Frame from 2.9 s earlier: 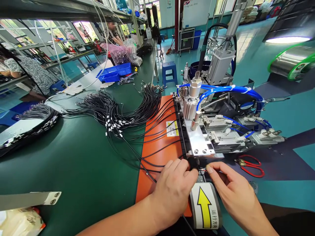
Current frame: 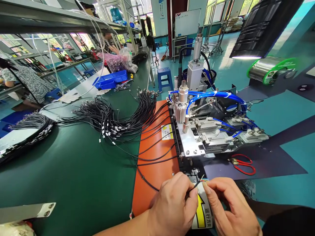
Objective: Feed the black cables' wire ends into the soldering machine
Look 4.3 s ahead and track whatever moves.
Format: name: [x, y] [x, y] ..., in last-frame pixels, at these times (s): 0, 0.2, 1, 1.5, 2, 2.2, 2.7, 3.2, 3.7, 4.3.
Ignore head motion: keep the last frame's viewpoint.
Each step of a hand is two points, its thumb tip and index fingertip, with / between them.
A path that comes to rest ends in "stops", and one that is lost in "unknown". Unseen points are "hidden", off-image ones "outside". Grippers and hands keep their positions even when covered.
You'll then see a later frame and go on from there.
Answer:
left hand: [192, 191]/[192, 198] [192, 191]/[192, 197] [192, 193]/[192, 200] [196, 195]/[193, 207] [194, 192]/[192, 202] [193, 192]/[192, 201] [191, 185]/[197, 182] [185, 181]/[196, 176] [184, 180]/[195, 176] [185, 180]/[193, 176]
right hand: [207, 188]/[203, 189] [207, 189]/[207, 190] [206, 184]/[204, 191] [205, 188]/[205, 190] [211, 181]/[207, 182] [208, 181]/[207, 187] [204, 170]/[202, 178] [200, 166]/[199, 174] stops

